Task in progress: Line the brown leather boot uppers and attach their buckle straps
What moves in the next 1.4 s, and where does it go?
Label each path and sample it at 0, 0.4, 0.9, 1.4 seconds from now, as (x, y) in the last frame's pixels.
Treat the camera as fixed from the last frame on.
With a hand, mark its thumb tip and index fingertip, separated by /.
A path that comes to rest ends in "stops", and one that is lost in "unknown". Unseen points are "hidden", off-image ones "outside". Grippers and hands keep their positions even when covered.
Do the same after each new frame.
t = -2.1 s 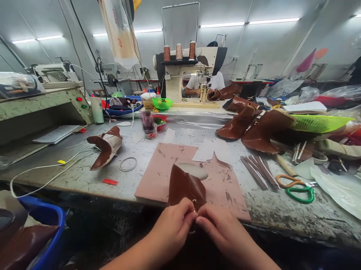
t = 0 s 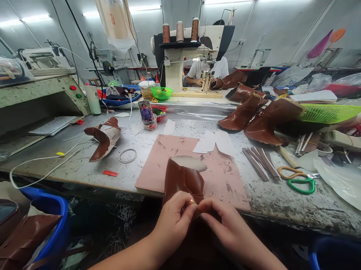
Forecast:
left hand: (194, 204)/(193, 212) (196, 203)/(192, 215) (193, 200)/(191, 207) (191, 195)/(187, 202)
right hand: (203, 213)/(198, 215) (194, 214)/(194, 226) (194, 212)/(195, 228) (193, 211)/(196, 225)

